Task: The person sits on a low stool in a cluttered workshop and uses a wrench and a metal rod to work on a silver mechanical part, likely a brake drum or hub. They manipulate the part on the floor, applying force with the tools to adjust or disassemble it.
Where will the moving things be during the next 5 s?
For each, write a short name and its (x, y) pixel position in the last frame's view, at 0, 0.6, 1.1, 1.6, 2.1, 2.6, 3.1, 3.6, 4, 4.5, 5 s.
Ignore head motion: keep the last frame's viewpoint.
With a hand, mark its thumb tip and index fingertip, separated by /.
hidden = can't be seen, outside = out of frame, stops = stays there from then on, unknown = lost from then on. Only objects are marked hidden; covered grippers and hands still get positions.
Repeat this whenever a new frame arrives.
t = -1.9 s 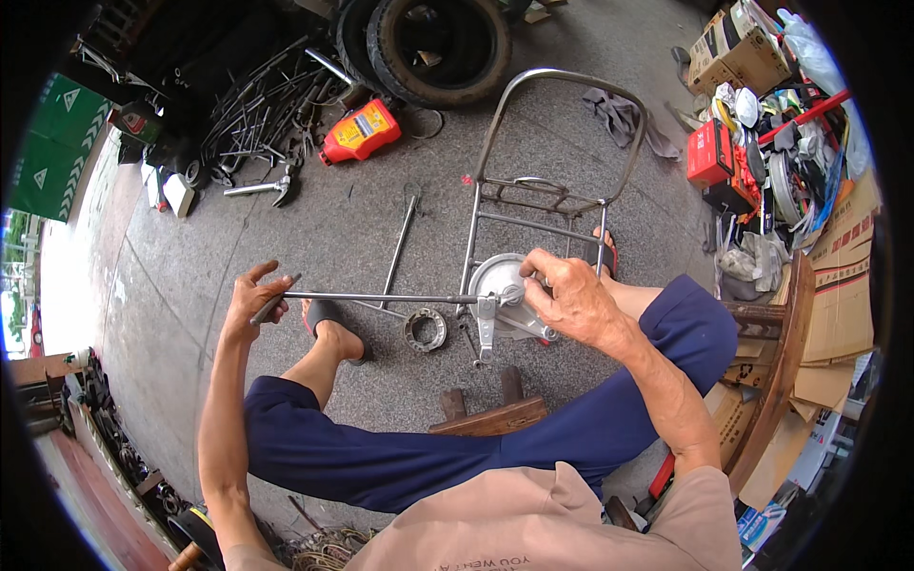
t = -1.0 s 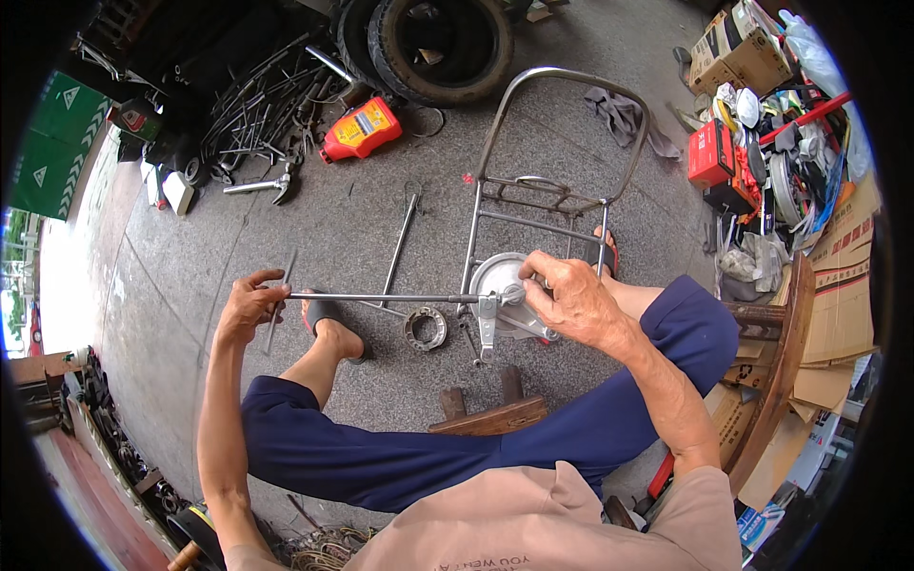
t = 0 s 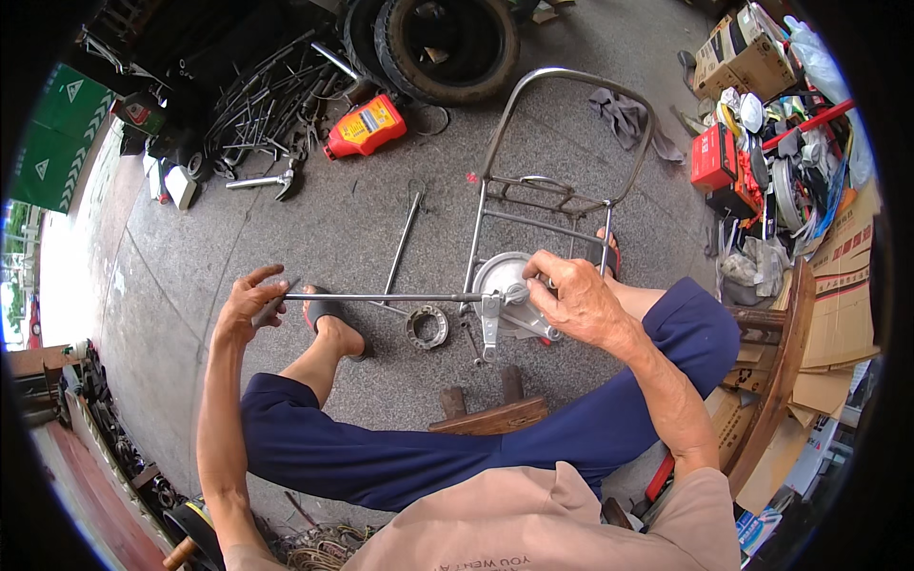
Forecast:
silver combination wrench: (533, 285) (532, 285) (533, 286) (533, 286) (533, 286) (532, 286) (533, 286) (535, 287) (534, 288) (531, 295) (564, 262)
left hand: (284, 280)/(287, 280) (279, 284)/(279, 304) (283, 280)/(286, 285) (284, 282)/(282, 304) (281, 279)/(288, 281) (285, 280)/(291, 290) (288, 284)/(289, 291) (280, 288)/(287, 298) (279, 292)/(281, 314) (282, 291)/(289, 274) (282, 299)/(296, 293)
right hand: (533, 284)/(534, 277) (533, 283)/(534, 276) (533, 284)/(534, 277) (534, 283)/(535, 277) (534, 284)/(535, 278) (534, 284)/(537, 279) (534, 285)/(535, 279) (536, 286)/(537, 279) (533, 286)/(536, 276) (544, 294)/(542, 286) (545, 265)/(552, 281)

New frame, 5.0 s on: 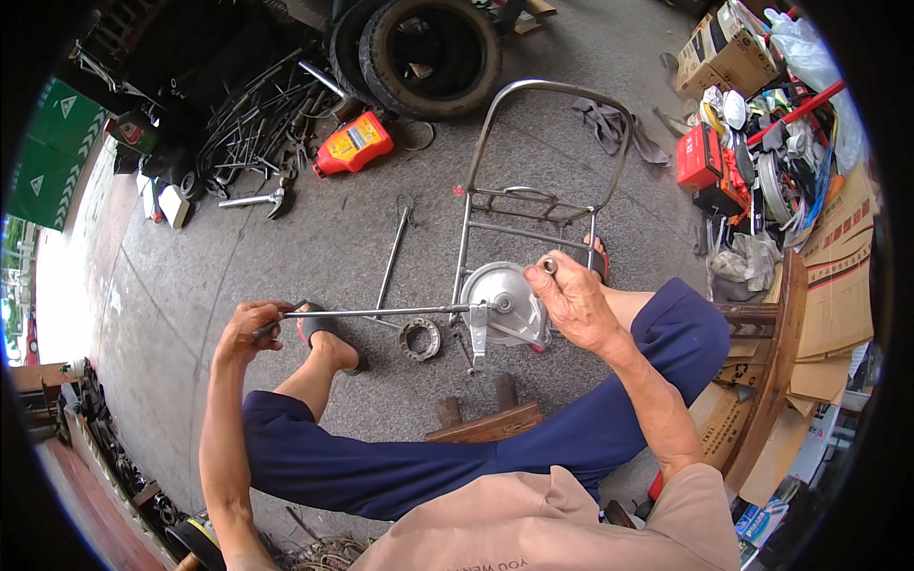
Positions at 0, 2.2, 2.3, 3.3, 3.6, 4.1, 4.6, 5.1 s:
T-handle socket wrench: (353, 313) (352, 312) (353, 312) (341, 290) (350, 299) (355, 290) (357, 283) (365, 237)
silver combination wrench: (547, 268) hidden hidden hidden hidden hidden hidden (508, 389)
left hand: (276, 315)/(290, 309) (274, 318)/(287, 317) (274, 317)/(286, 318) (302, 292)/(296, 272) (314, 307)/(305, 293) (317, 297)/(307, 269) (315, 277)/(318, 264) (384, 268)/(384, 263)
right hand: (528, 272)/(537, 288) (497, 315)/(501, 303) (497, 315)/(501, 303) (481, 366)/(479, 364) (487, 363)/(488, 362) (481, 357)/(493, 358) (466, 386)/(473, 376) (501, 354)/(505, 377)

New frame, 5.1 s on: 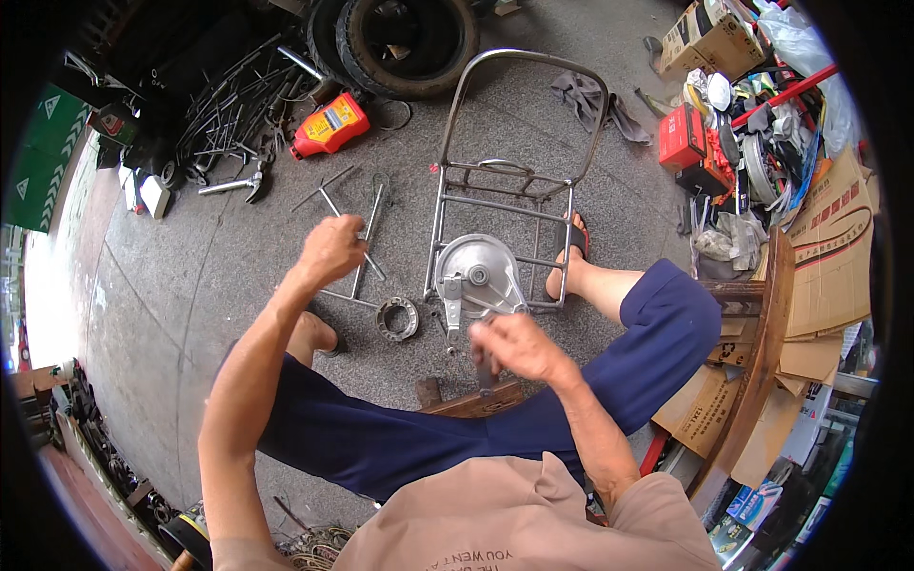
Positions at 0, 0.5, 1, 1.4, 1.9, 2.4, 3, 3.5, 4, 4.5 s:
silver combination wrench: (484, 364) (480, 269) (482, 263) (488, 269) (465, 281) (468, 279) (469, 277) (464, 282) (497, 266) (485, 280)
left hand: (356, 244)/(356, 239) (465, 291)/(452, 274) (467, 286)/(464, 277) (483, 317)/(479, 300) (459, 301)/(433, 281) (456, 302)/(440, 288) (454, 302)/(440, 286) (441, 282)/(439, 284) (423, 278)/(427, 286) (409, 273)/(417, 278)
right hand: (476, 327)/(481, 351) (483, 293)/(484, 303) (478, 283)/(483, 294) (491, 298)/(487, 308) (469, 316)/(477, 322) (472, 320)/(482, 315) (478, 312)/(486, 308) (469, 314)/(476, 311) (488, 304)/(491, 302) (487, 311)/(483, 320)

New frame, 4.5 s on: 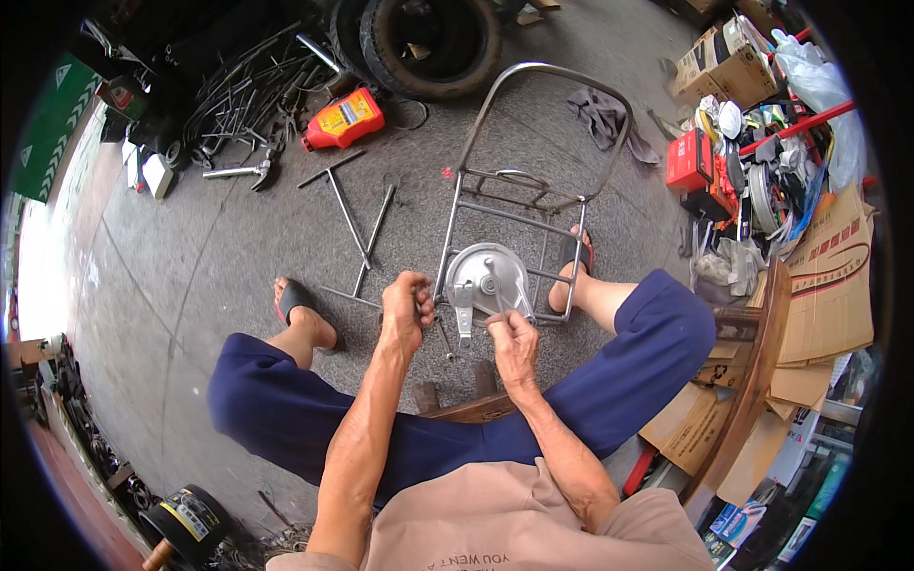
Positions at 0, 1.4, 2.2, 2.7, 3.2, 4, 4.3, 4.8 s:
silver combination wrench: (496, 290) (485, 295) (491, 295) (475, 306) (474, 302) (509, 273) (520, 278) (517, 282)
small steel bolt: (430, 297) hidden hidden hidden hidden hidden (435, 298) (447, 282)
left hand: (420, 277)/(427, 283) (458, 311)/(458, 316) (458, 304)/(455, 309) (463, 304)/(461, 311) (476, 313)/(477, 330) (465, 301)/(468, 314) (423, 293)/(425, 285) (435, 277)/(433, 272)
right hand: (496, 321)/(490, 329) (482, 320)/(479, 331) (488, 316)/(481, 324) (483, 322)/(489, 332) (486, 319)/(494, 326) (511, 300)/(506, 315) stops

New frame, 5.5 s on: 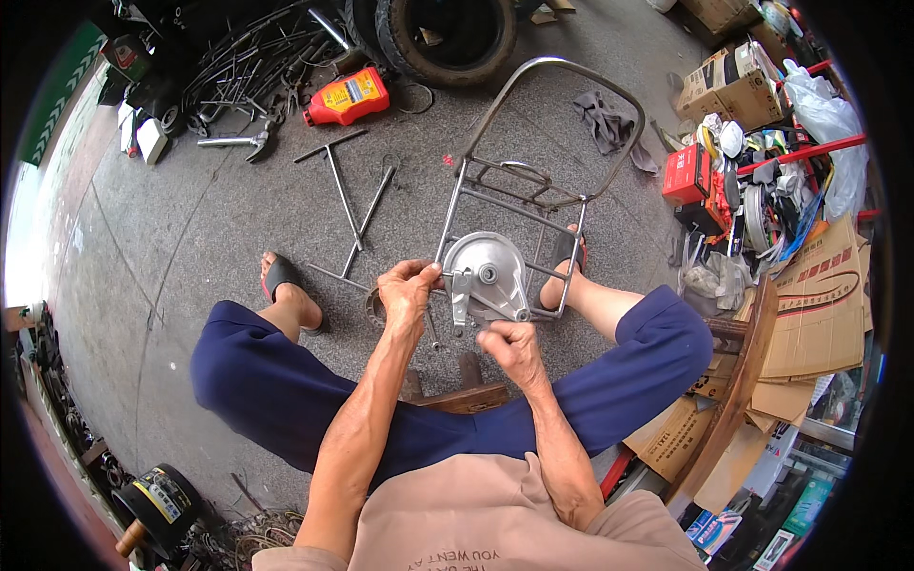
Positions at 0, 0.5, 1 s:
silver combination wrench: (481, 328) (454, 342) (428, 338)
right hand: (484, 337)/(488, 351) (472, 357)/(475, 355) (457, 348)/(457, 347)

